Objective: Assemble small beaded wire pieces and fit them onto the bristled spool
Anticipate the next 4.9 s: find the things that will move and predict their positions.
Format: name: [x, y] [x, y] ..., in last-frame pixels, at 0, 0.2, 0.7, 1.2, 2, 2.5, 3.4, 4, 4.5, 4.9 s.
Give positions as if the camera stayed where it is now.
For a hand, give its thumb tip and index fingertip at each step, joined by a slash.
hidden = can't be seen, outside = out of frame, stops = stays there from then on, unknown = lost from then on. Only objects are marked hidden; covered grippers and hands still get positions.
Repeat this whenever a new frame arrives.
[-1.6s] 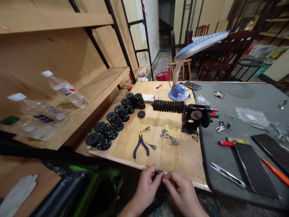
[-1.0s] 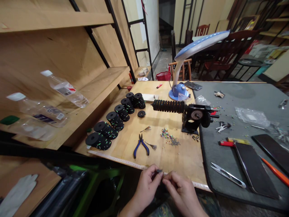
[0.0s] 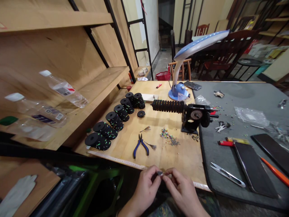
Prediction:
wire bundle with white handle: [159, 174] [161, 174] [162, 175] [160, 173] [154, 164] [153, 169] [141, 159] [125, 145] stops
dark wire bundle with thin handle: [152, 146] [152, 146] [152, 146] [152, 146] [152, 146] [152, 146] [152, 146] [154, 147] [167, 163] [166, 169]
left hand: [162, 173]/[163, 180] [163, 173]/[163, 180] [164, 175]/[164, 182] [164, 175]/[164, 178] [159, 162]/[162, 163] [159, 164]/[162, 166] [147, 155]/[149, 157] [151, 146]/[155, 147] [169, 165]/[166, 166] [169, 173]/[163, 176]
right hand: [164, 176]/[164, 178] [166, 173]/[164, 175] [169, 167]/[169, 175] [168, 168]/[169, 176] [169, 177]/[171, 182] [173, 171]/[176, 179] [167, 169]/[169, 178] [172, 170]/[173, 178] [178, 167]/[177, 174] [171, 170]/[169, 176]

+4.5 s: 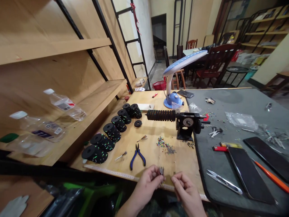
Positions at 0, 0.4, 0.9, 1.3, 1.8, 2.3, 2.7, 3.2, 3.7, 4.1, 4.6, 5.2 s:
dark wire bundle with thin handle: [162, 172] [161, 179] [162, 182] [160, 183] [157, 181] [157, 181] [157, 182] [158, 182] [156, 181] [157, 181] [158, 181] [161, 183]
left hand: [164, 174]/[162, 176] [165, 183]/[159, 187] [167, 185]/[161, 190] [168, 184]/[165, 187] [165, 182]/[162, 187] [165, 183]/[161, 188] [166, 183]/[162, 187] [167, 184]/[162, 188] [165, 182]/[161, 186] [165, 181]/[161, 187] [167, 182]/[162, 187] [169, 186]/[164, 190]
right hand: [172, 176]/[173, 184] [165, 179]/[166, 187] [164, 181]/[165, 187] [166, 180]/[167, 186] [167, 185]/[167, 195] [165, 186]/[166, 194] [165, 184]/[166, 193] [166, 183]/[166, 193] [165, 185]/[166, 194] [165, 185]/[165, 194] [165, 182]/[166, 190] [167, 175]/[169, 181]

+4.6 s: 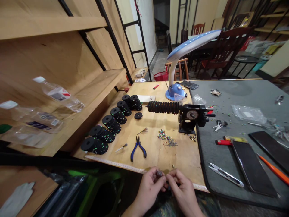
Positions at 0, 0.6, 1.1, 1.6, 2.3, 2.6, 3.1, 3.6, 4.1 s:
dark wire bundle with thin handle: [159, 174] [162, 175] [163, 176] [158, 171] [132, 180] [141, 174] [138, 152] [139, 146] [140, 142]
thin line with small beads: [173, 166] hidden hidden hidden hidden hidden [176, 160] hidden hidden
left hand: [169, 175]/[163, 178] [170, 178]/[165, 181] [170, 179]/[167, 180] [168, 175]/[165, 179] [140, 197]/[141, 193] [154, 184]/[150, 184] [146, 153]/[146, 154] [154, 153]/[155, 152] [175, 168]/[175, 170]
right hand: [166, 174]/[167, 182] [169, 168]/[170, 173] [173, 168]/[172, 172] [166, 175]/[168, 183] [169, 149]/[164, 150] [169, 164]/[160, 155] [167, 169]/[168, 174] [173, 169]/[173, 171] [186, 174]/[183, 168]

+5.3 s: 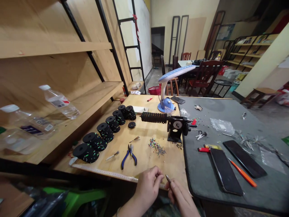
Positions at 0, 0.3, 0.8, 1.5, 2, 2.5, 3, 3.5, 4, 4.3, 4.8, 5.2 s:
silver thread snips: [170, 181] [168, 180] [181, 177] [200, 175] stops
left hand: [161, 175]/[163, 180] [162, 177]/[165, 183] [163, 179]/[164, 186] [143, 181]/[141, 189] [131, 177]/[133, 181] [120, 190]/[123, 189] [130, 198]/[135, 188] [128, 195]/[133, 182] [130, 194]/[133, 178] stops
right hand: [171, 180]/[167, 192] [169, 179]/[167, 190] [181, 179]/[179, 182] [148, 191]/[144, 195] [143, 183]/[141, 191] [142, 179]/[140, 184] [139, 178]/[139, 183] [139, 179]/[138, 183] [140, 179]/[139, 183] [140, 178]/[139, 183] [149, 177]/[152, 183] [152, 179]/[156, 183]

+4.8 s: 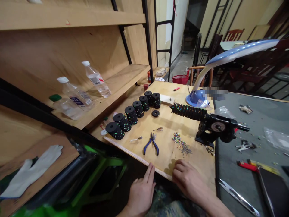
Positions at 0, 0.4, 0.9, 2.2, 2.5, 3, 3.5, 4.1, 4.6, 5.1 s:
left hand: [150, 180]/[155, 166] [151, 180]/[155, 167] [151, 179]/[155, 167] [169, 167]/[167, 170] [168, 166]/[166, 169] [169, 168]/[168, 171] [170, 167]/[167, 170] [169, 165]/[166, 169] [169, 164]/[166, 168] [179, 172]/[182, 163]
right hand: [172, 174]/[175, 181] [174, 176]/[178, 182] [176, 175]/[178, 183] [183, 169]/[177, 170] [181, 166]/[178, 168] [176, 166]/[173, 171] [182, 169]/[178, 167] [180, 164]/[177, 167] [179, 165]/[174, 162] [186, 169]/[172, 155]

